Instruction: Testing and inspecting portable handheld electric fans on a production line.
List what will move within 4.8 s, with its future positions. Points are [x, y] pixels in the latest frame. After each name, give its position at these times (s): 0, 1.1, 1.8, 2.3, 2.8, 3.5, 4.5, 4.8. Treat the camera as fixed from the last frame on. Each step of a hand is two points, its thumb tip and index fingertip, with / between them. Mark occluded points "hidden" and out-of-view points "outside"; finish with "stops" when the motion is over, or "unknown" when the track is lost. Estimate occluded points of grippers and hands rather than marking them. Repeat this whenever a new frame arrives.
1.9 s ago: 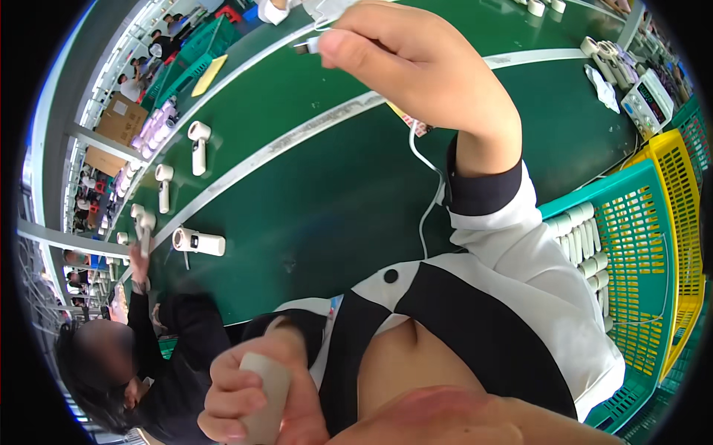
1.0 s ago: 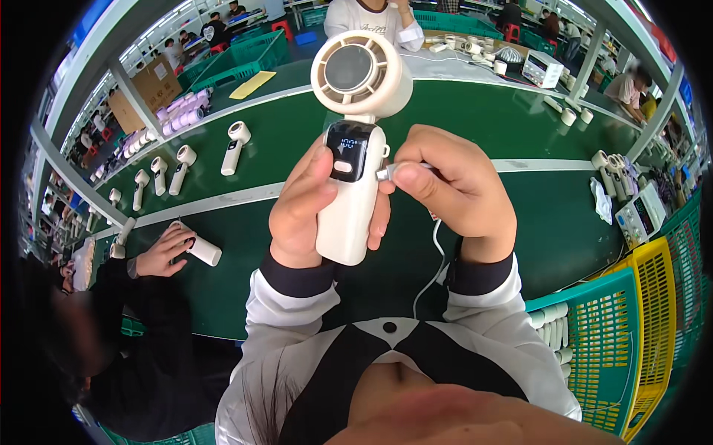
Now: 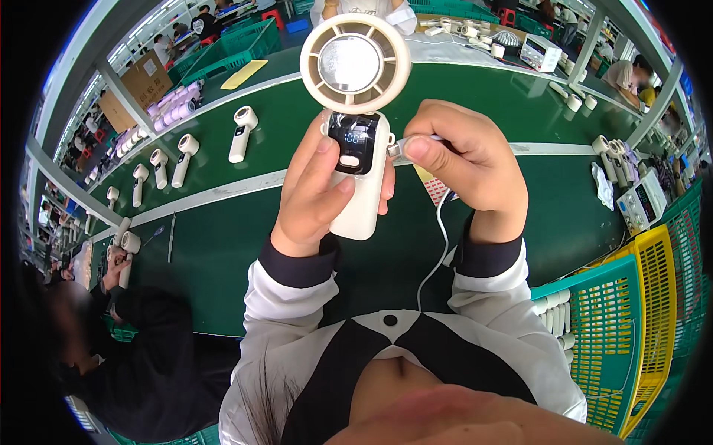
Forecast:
white USB charging cable: [441, 222] [434, 224] [458, 230] [444, 226] [446, 250] [440, 227] [422, 249] [422, 247]
cream handheld fan: [354, 133] [379, 116] [95, 342] [101, 312] [376, 123] [378, 100] stops
cream handheld fan: [242, 133] [242, 133] [242, 133] [242, 133] [242, 133] [303, 115] [325, 220] [323, 220]
left hand: [338, 160]/[365, 105] [344, 155]/[342, 108] [153, 419]/[94, 355] [142, 382]/[105, 327] [369, 114]/[379, 114] [306, 120]/[303, 120] [328, 251]/[334, 222] [329, 241]/[331, 219]
right hand: [407, 150]/[410, 152] [378, 146]/[383, 150] [411, 114]/[414, 123] [407, 109]/[399, 114] [476, 244]/[473, 226] [474, 234]/[461, 200] [487, 340]/[477, 320] [483, 337]/[475, 318]

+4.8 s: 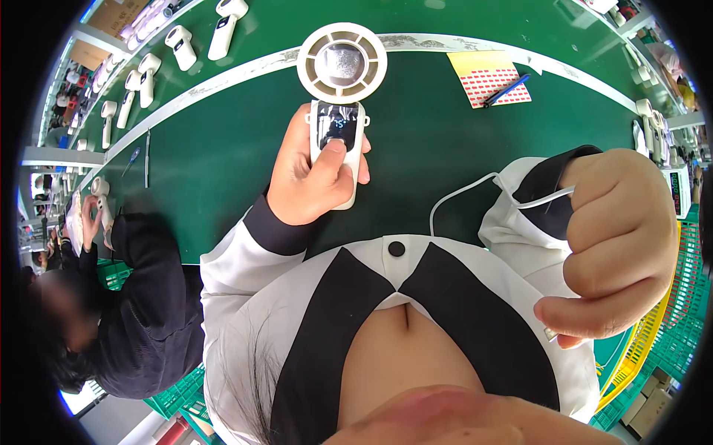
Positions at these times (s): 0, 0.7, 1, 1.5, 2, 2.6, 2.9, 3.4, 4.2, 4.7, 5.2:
white USB charging cable: [494, 176] [499, 171] [497, 172] [520, 161] [495, 171] [482, 178] [500, 181] [525, 193] [540, 189] [518, 228] [505, 215]
cream handheld fan: [339, 116] [360, 114] [366, 113] [366, 122] stops
cream handheld fan: [226, 27] [226, 27] [226, 27] [262, 1] [307, 120] [312, 152] [242, 151] [137, 182] stops
cream handheld fan: [180, 47] [180, 47] [180, 47] [180, 47] [180, 47] [180, 47] [180, 47] [180, 47] [272, 69] [300, 124] [295, 126]
left hand: [342, 143]/[346, 112] [357, 144]/[358, 112] [365, 113]/[352, 116] [266, 14]/[261, 17] [319, 143]/[320, 106] [325, 173]/[322, 121] [247, 153]/[246, 147] [211, 81]/[191, 79] [291, 76]/[293, 66] [303, 151]/[319, 92] [306, 142]/[315, 94]
right hand: [554, 328]/[553, 303] [555, 312]/[550, 288] [564, 306]/[561, 274] [594, 290]/[592, 259] [567, 296]/[559, 258] [545, 304]/[535, 250] [564, 297]/[552, 238] [604, 300]/[600, 244] [582, 224]/[573, 166] [565, 240]/[563, 185] [552, 234]/[550, 171]

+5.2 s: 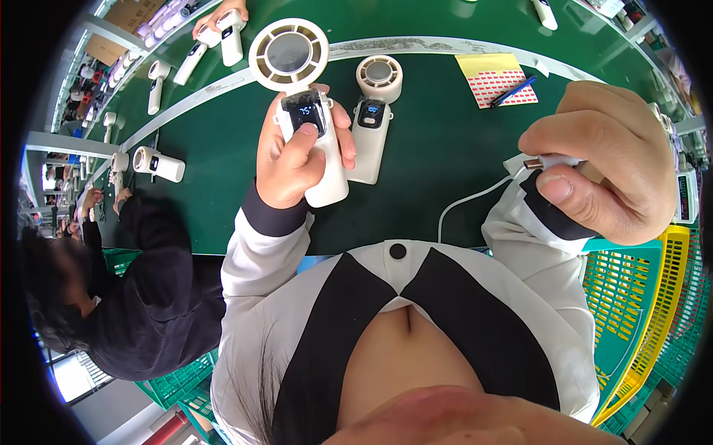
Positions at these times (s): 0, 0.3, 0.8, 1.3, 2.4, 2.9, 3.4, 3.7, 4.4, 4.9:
white USB charging cable: [496, 187] [494, 180] [502, 175] [463, 155] [454, 178] [449, 169] [434, 184] [434, 201] [420, 197] [412, 197]
cream handheld fan: [372, 117] [372, 117] [372, 117] [375, 104] [381, 125] [379, 126] [349, 109] [363, 69] stops
cream handheld fan: [305, 113] [306, 109] [318, 111] [295, 110] [295, 110] [295, 110] [295, 110] [298, 114] [326, 120] [330, 128]
left hand: [316, 129]/[325, 86] [312, 122]/[325, 88] [319, 108]/[322, 102] [378, 127]/[362, 109] [392, 167]/[353, 126] [391, 175]/[357, 132] [353, 138]/[339, 117] [303, 135]/[292, 128] [327, 162]/[320, 135] [328, 170]/[321, 139]
right hand: [543, 204]/[538, 145] [537, 192]/[530, 135] [542, 178]/[530, 127] [414, 4]/[418, 20] [452, 55]/[408, 29] [425, 53]/[398, 40] [402, 74]/[404, 79] [391, 83]/[393, 98] [380, 70]/[383, 82] [377, 68]/[377, 81]

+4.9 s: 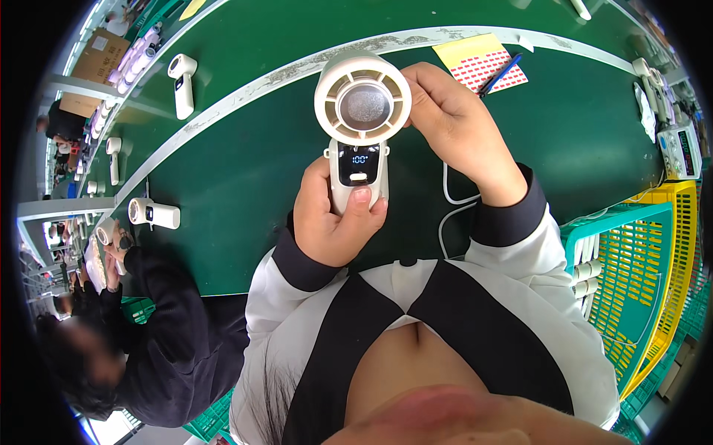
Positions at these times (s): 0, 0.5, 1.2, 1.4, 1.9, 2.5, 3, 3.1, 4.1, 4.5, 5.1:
white USB charging cable: [451, 200] [451, 200] [463, 192] [455, 183] [468, 173] [473, 169] [481, 160] [479, 171] [469, 205] [474, 194] [458, 200]
cream handheld fan: [360, 147] [358, 148] [363, 154] [354, 153] [350, 154] [354, 150] [381, 159] [390, 166] [403, 170] [411, 200] outside
left hand: [368, 188]/[352, 159] [369, 190]/[351, 161] [383, 199]/[365, 174] [378, 196]/[359, 172] [376, 200]/[350, 174] [380, 197]/[352, 170] [391, 211]/[372, 177] [397, 217]/[379, 181] [420, 225]/[402, 189] [395, 222]/[393, 151] unknown
right hand: [401, 85]/[398, 96] [399, 85]/[396, 90] [469, 53]/[463, 78] [585, 274]/[552, 255] [553, 365]/[548, 380] [574, 359]/[566, 379] [466, 67]/[423, 52] [444, 72]/[410, 55] [447, 54]/[413, 64] [432, 80]/[400, 68] [404, 72]/[384, 80]

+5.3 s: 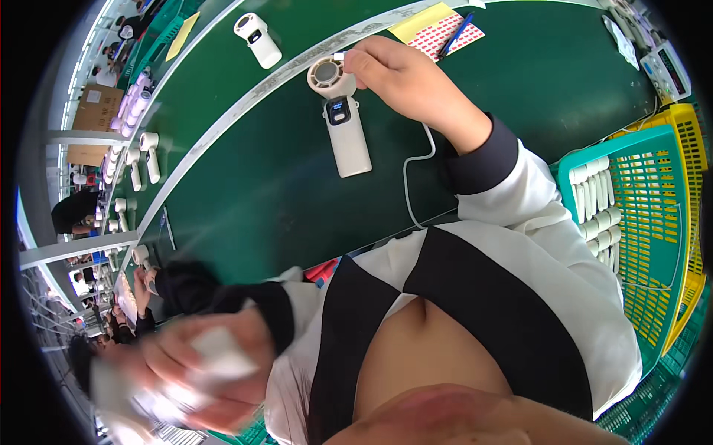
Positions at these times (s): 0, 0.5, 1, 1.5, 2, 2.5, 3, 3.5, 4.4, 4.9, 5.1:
white USB charging cable: [429, 155] [392, 166] [383, 175] [380, 188] [386, 181] [420, 167] [411, 159] [408, 162] [427, 142] [432, 148] [432, 157]
cream handheld fan: [340, 115] [340, 115] [340, 115] [340, 115] [340, 115] [340, 115] [340, 115] [340, 115] [360, 112] [414, 114] [379, 145]
cream handheld fan: [173, 384] [278, 134] [267, 149] [253, 158] [267, 154] [190, 392] [234, 110] [254, 4] stops
left hand: [211, 432]/[120, 385] [280, 171]/[327, 143] [303, 175]/[303, 131] [298, 180]/[300, 140] [319, 183]/[293, 137] [171, 422]/[134, 393] [222, 122]/[241, 103] [265, 84]/[258, 90] [382, 160]/[358, 149] [421, 176]/[399, 124] [383, 196]/[378, 111]
right hand: [349, 58]/[347, 64] [335, 133]/[351, 152] [333, 145]/[361, 157] [325, 155]/[348, 161] [341, 153]/[349, 156] [349, 98]/[346, 101] [352, 95]/[350, 87] [352, 112]/[358, 103] [400, 23]/[372, 30] [462, 35]/[413, 17] [426, 55]/[392, 28]

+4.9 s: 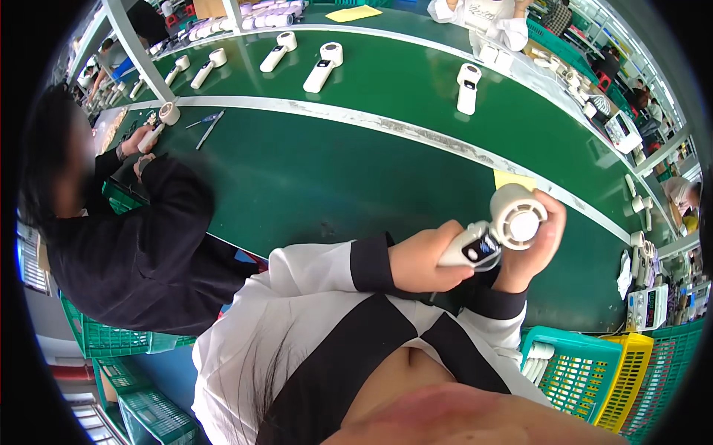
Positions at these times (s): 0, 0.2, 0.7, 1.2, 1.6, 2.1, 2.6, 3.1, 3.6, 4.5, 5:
white USB charging cable: [490, 265] [488, 269] [475, 273] [470, 278] [471, 274] [465, 261] [460, 265] [476, 270] [480, 276] [494, 268] [486, 264]
cream handheld fan: [488, 239] [474, 242] [167, 280] [187, 231] [432, 172] [452, 199] [446, 195] [453, 199] [226, 261] [509, 95] [509, 95]
cream handheld fan: [324, 67] [324, 67] [324, 67] [324, 67] [324, 67] [324, 67] [324, 67] [324, 67] [324, 67] [399, 78] [405, 89]
left hand: [460, 275]/[470, 236] [455, 270]/[476, 222] [179, 322]/[139, 270] [186, 302]/[174, 187] [403, 162]/[432, 184] [423, 216]/[439, 192] [427, 209]/[434, 187] [435, 217]/[430, 181] [193, 307]/[203, 179] [415, 89]/[409, 83] [407, 93]/[391, 96]
right hand: [555, 227]/[536, 194] [535, 223]/[524, 190] [502, 182]/[487, 189] [459, 210]/[455, 211] [462, 200]/[455, 207] [461, 224]/[462, 237] [452, 217]/[448, 227] [468, 217]/[467, 220] [483, 197]/[473, 198] [511, 197]/[506, 199] [514, 200]/[510, 202]

